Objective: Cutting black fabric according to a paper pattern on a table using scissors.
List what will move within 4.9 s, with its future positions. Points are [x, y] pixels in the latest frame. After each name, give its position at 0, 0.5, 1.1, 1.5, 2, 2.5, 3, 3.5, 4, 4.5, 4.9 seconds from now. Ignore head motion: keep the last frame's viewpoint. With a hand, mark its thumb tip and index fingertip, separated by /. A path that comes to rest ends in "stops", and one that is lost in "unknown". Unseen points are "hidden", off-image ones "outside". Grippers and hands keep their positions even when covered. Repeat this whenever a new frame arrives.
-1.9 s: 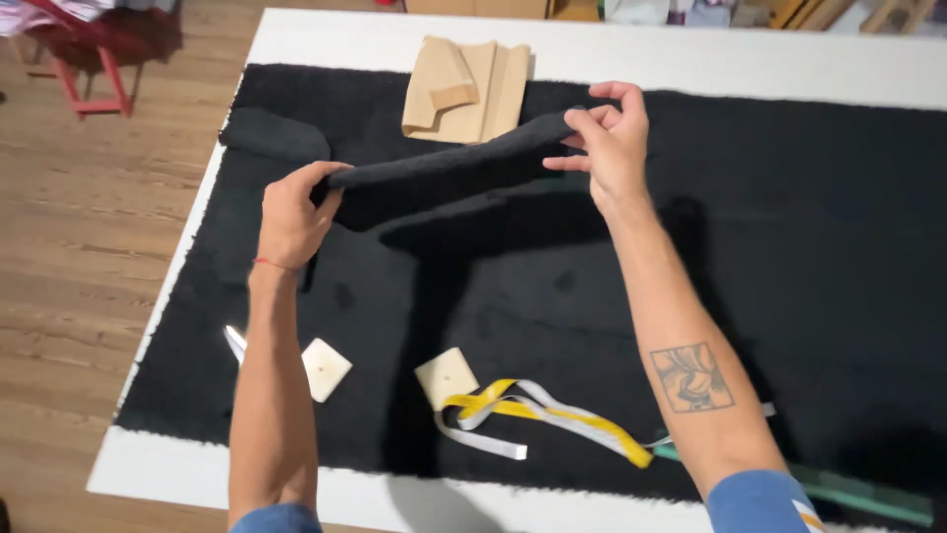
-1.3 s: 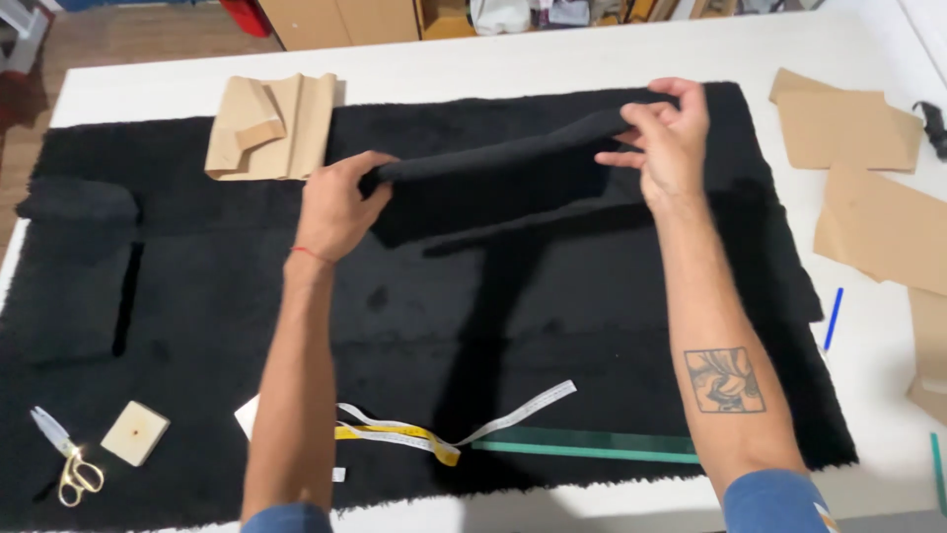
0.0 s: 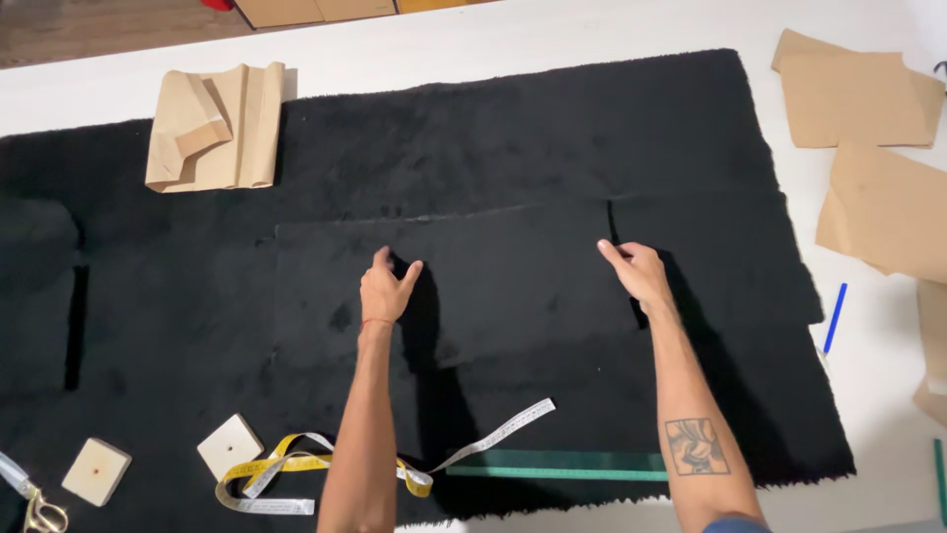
large rectangular black fabric piece: [512, 281] [522, 265] [522, 271] [506, 262] [506, 272] [501, 252] [504, 256] [508, 260] [510, 256] [501, 237] [506, 265]
left hand: [419, 265]/[387, 252] [422, 235]/[401, 225] [430, 306]/[393, 262] [414, 228]/[377, 200] [398, 243]/[392, 228] [399, 209]/[398, 199] [414, 208]/[408, 204] [438, 208]/[436, 200] [466, 203]/[462, 193] [457, 210]/[452, 175] [495, 256]/[479, 212]
right hand: [601, 248]/[613, 257] [613, 247]/[628, 248] [610, 295]/[641, 251] [597, 219]/[624, 193] [608, 231]/[613, 206] [591, 196]/[591, 183] [600, 196]/[599, 189] [599, 198]/[595, 190] [584, 190]/[587, 184] [583, 200]/[596, 175] [589, 213]/[614, 188]

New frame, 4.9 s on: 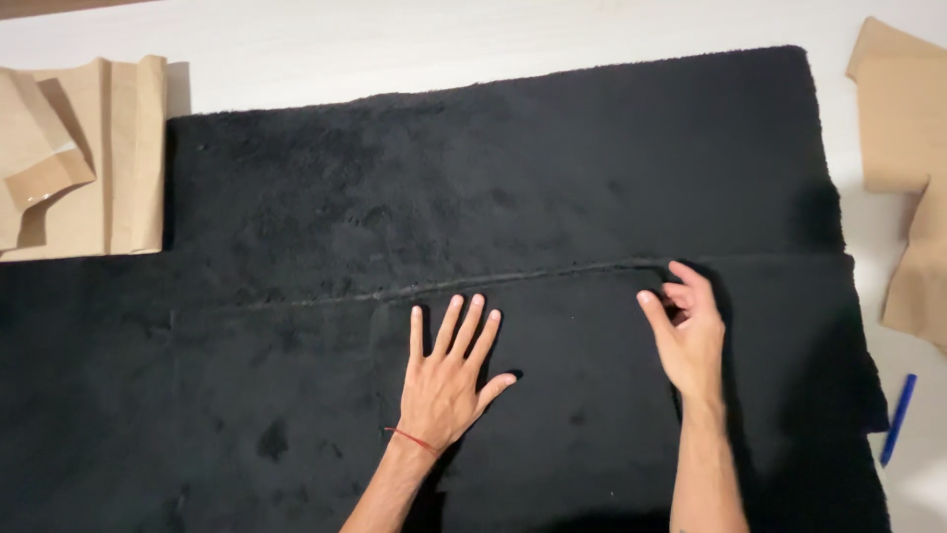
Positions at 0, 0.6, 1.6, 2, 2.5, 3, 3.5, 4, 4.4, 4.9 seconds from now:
large rectangular black fabric piece: [533, 391] [546, 390] [540, 359] [557, 378] [540, 399] [541, 403] [536, 412] stops
left hand: [518, 377]/[494, 311] [489, 352]/[438, 298] [433, 302]/[403, 281] [411, 301]/[368, 271] [413, 442]/[385, 417] [425, 470]/[384, 426] [544, 453]/[522, 394] outside/[298, 479] outside outside
right hand: [643, 299]/[677, 264] [649, 281]/[685, 249] [643, 300]/[694, 269] [661, 295]/[707, 261] [677, 398]/[724, 366] [694, 433]/[743, 399] [600, 420]/[645, 373] [562, 444]/[609, 393] [135, 508]/[155, 459] outside/[29, 391]

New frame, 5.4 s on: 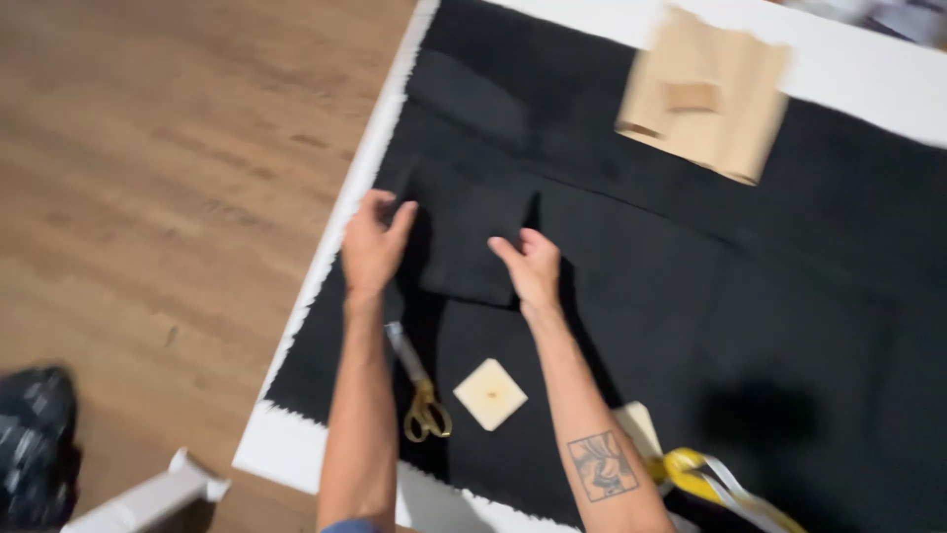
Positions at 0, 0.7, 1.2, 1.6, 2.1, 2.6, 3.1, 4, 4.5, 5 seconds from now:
large rectangular black fabric piece: [910, 400] [910, 400] [910, 400] [910, 400] [910, 400] [910, 400] [910, 400] outside outside outside
small squarish black fabric piece: [466, 237] [827, 321] [786, 335] [794, 338] [789, 341] [791, 347] [812, 357] stops
left hand: [412, 207]/[391, 204] [745, 295]/[725, 283] [719, 315]/[687, 286] [719, 319]/[693, 290] [715, 330]/[693, 302] [713, 339]/[681, 304] [811, 375]/[807, 323] [921, 389]/[876, 372] [923, 385]/[903, 371] [889, 383]/[864, 366]
right hand: [497, 242]/[502, 232] [865, 336]/[871, 322] [809, 361]/[830, 336] [815, 382]/[861, 341] [808, 399]/[857, 353] [817, 395]/[870, 359] [831, 381]/[864, 351] outside outside outside

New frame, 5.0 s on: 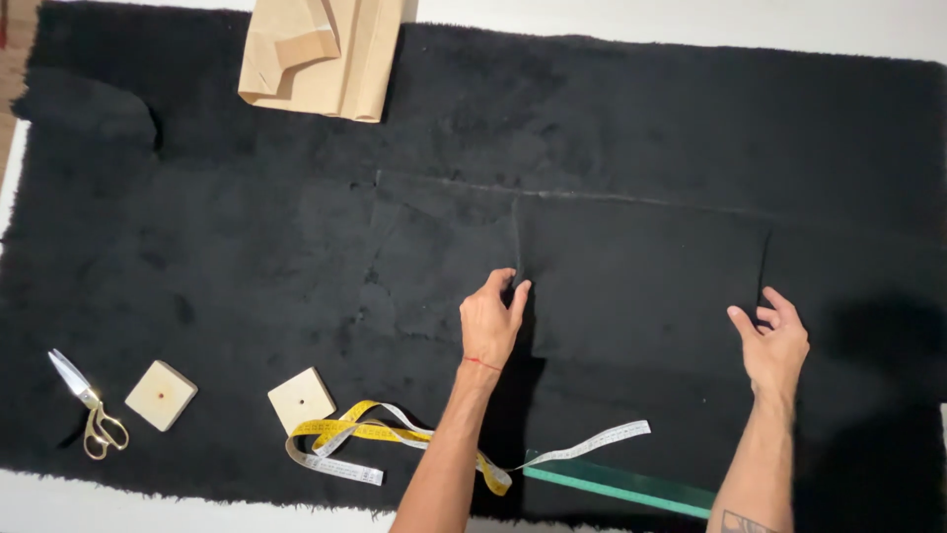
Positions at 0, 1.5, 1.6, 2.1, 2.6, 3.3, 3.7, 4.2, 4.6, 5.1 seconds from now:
large rectangular black fabric piece: [644, 289] [635, 301] [633, 300] [636, 263] [636, 263] [651, 273] [633, 258] [622, 255] [634, 261] [621, 300]
left hand: [527, 285]/[510, 274] [524, 320]/[505, 287] [558, 312]/[542, 267] [591, 276]/[563, 218] [599, 288]/[576, 230] [691, 359]/[728, 316] [714, 340]/[755, 301] [721, 345]/[750, 301] [741, 351]/[758, 299] [469, 424]/[458, 396]
right hand: [732, 316]/[768, 292] [736, 318]/[785, 291] [731, 312]/[779, 286] [685, 283]/[724, 245] [700, 237]/[727, 199] [773, 317]/[781, 326] [735, 202]/[751, 204] [721, 199]/[743, 187] [760, 198]/[793, 181] [798, 407]/[820, 401]

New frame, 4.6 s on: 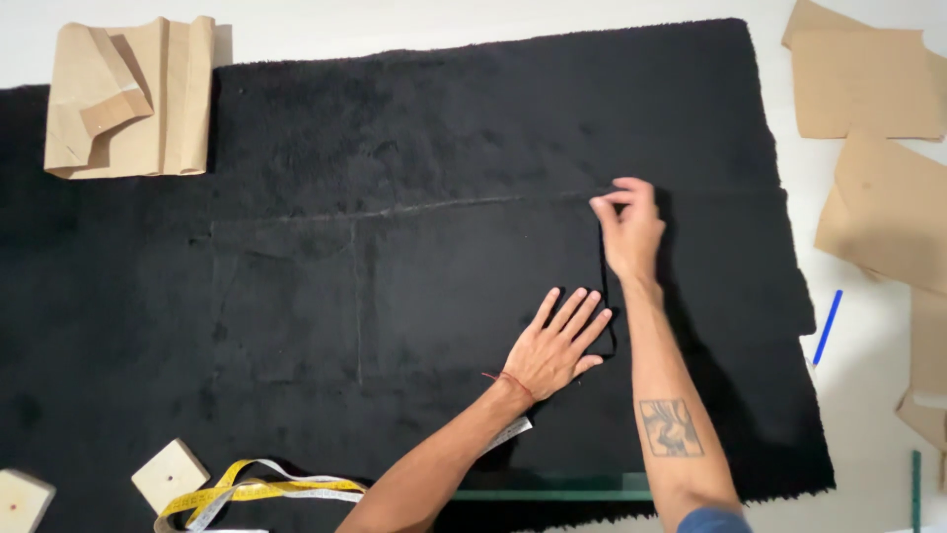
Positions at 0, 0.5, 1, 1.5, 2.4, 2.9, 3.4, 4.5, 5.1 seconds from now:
large rectangular black fabric piece: [482, 289] [483, 314] stops
gold-handled scissors: outside outside outside outside outside outside [209, 528] [221, 478] [223, 453]
left hand: [599, 360]/[604, 306] [325, 498]/[310, 470] outside outside outside outside [211, 438]/[212, 405] [206, 424]/[205, 406] [200, 425]/[198, 410]
right hand: [596, 203]/[621, 183] [665, 403]/[683, 393] outside/[467, 510] outside outside outside [239, 532]/outside [237, 488]/[243, 520] [231, 470]/[244, 497]

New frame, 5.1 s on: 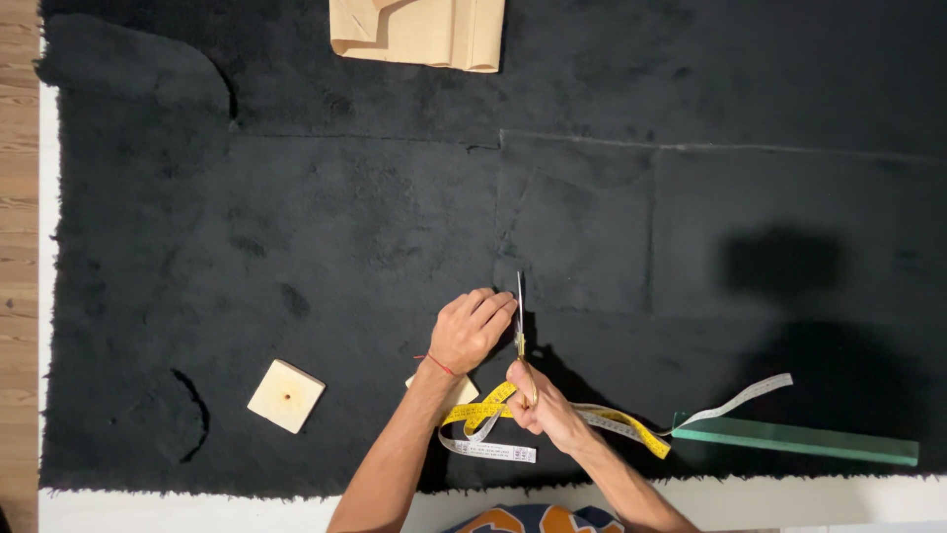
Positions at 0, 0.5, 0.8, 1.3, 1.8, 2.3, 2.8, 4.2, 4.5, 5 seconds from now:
gold-handled scissors: [521, 348] [521, 347] [522, 340] [525, 328] [531, 319] [536, 304] [541, 288] [560, 368] [568, 361] [492, 323]
small black fabric scrap: hidden hidden hidden hidden hidden [502, 299] [501, 289] [293, 321] stops
left hand: [507, 319]/[511, 304] [506, 318]/[508, 305] [505, 318]/[507, 306] [505, 317]/[505, 308] [502, 319]/[503, 308] [501, 317]/[501, 306] [502, 312]/[501, 304] [507, 294]/[530, 250] [520, 282]/[534, 243] [470, 231]/[470, 232]
right hand: [519, 365]/[516, 392] [518, 364]/[514, 388] [520, 359]/[517, 383] [531, 348]/[528, 374] [532, 344]/[540, 362] [542, 326]/[554, 345] [552, 307]/[565, 327] [585, 373]/[563, 407] [588, 367]/[565, 401] [495, 341]/[481, 371]

